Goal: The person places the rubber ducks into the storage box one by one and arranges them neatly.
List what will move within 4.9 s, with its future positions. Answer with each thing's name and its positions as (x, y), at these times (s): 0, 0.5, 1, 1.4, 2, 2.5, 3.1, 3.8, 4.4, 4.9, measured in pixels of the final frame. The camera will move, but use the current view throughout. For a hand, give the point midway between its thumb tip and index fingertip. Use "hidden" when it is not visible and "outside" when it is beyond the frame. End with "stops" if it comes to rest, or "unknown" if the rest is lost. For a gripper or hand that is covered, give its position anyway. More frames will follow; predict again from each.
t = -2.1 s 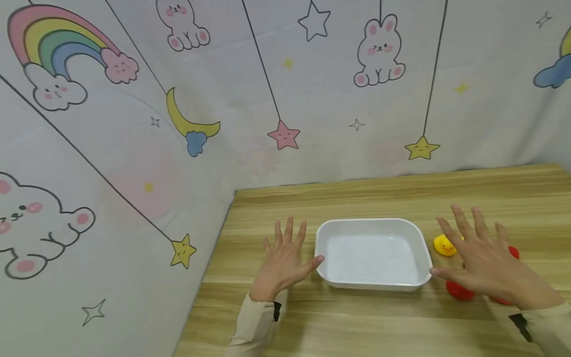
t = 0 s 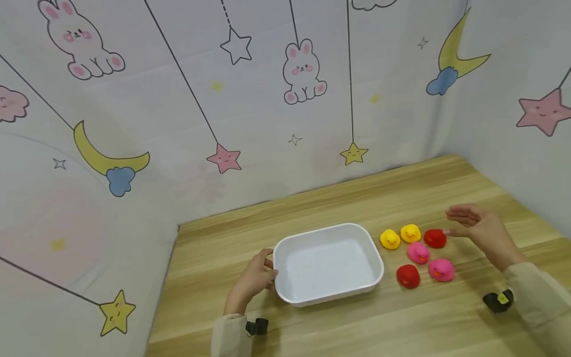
red rubber duck: (434, 238) (434, 238) (433, 237) (434, 233) (421, 220) (394, 215) (356, 220) (309, 224) (285, 240) (282, 247)
right hand: (435, 219) (427, 235) (423, 235) (425, 232) (412, 220) (387, 214) (352, 217) (305, 222) (280, 238) (276, 245)

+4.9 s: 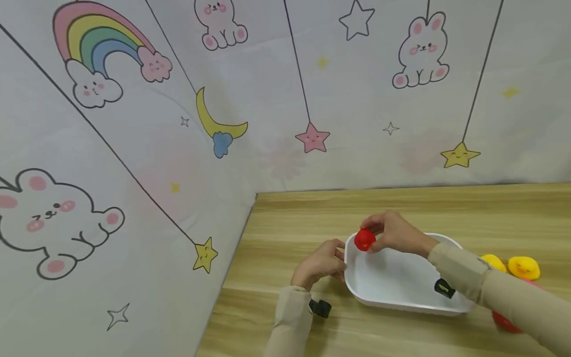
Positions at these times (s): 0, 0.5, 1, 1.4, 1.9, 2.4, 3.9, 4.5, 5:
red rubber duck: (365, 240) (364, 250) (362, 257) (364, 260) stops
right hand: (356, 237) (354, 248) (354, 257) (357, 259) (356, 259) (364, 254) (542, 272) (557, 304) (558, 300)

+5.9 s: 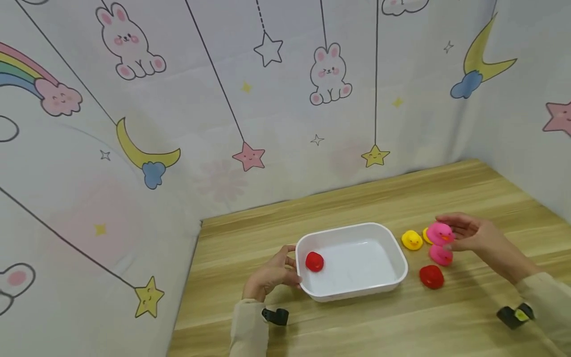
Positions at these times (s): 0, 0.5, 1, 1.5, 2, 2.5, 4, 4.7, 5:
pink rubber duck: (440, 234) (406, 222) (353, 220) (324, 228) (329, 242) (333, 249) (339, 255) stops
right hand: (430, 231) (398, 221) (347, 218) (319, 229) (321, 243) (324, 253) (357, 230) (411, 222) (421, 222)

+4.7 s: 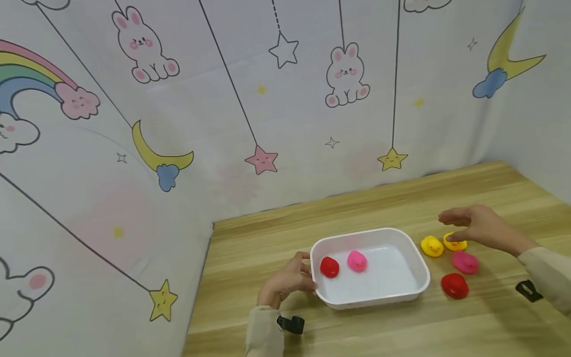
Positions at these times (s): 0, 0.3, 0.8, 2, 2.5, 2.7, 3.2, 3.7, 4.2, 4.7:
yellow rubber duck: (455, 242) (455, 242) (455, 242) (451, 229) (442, 225) (438, 225) (422, 223) (403, 226) (386, 237) (380, 253)
right hand: (433, 228) (444, 228) (448, 235) (443, 227) (434, 223) (430, 223) (414, 223) (394, 227) (378, 238) (372, 255)

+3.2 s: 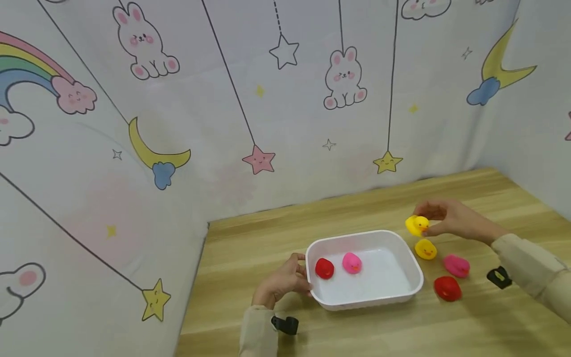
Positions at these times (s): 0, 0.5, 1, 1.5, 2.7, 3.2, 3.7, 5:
yellow rubber duck: (417, 225) (398, 228) (381, 238) (376, 255) (380, 258) stops
right hand: (409, 225) (390, 228) (374, 240) (368, 256) (372, 255) (383, 236) (399, 229) (416, 245)

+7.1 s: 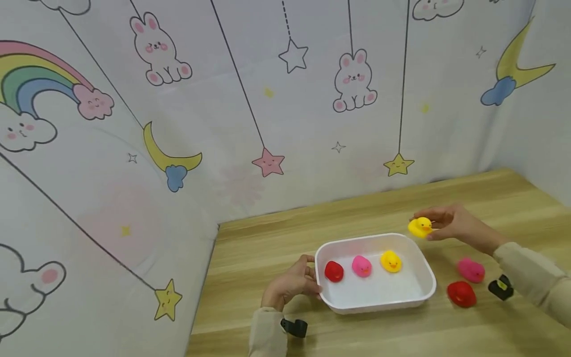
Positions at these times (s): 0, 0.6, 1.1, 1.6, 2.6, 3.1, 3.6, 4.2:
yellow rubber duck: (420, 227) (380, 238) (353, 253) (341, 274) (338, 293) stops
right hand: (411, 225) (371, 236) (344, 253) (333, 276) (333, 291) (335, 288) (347, 268) (384, 249)

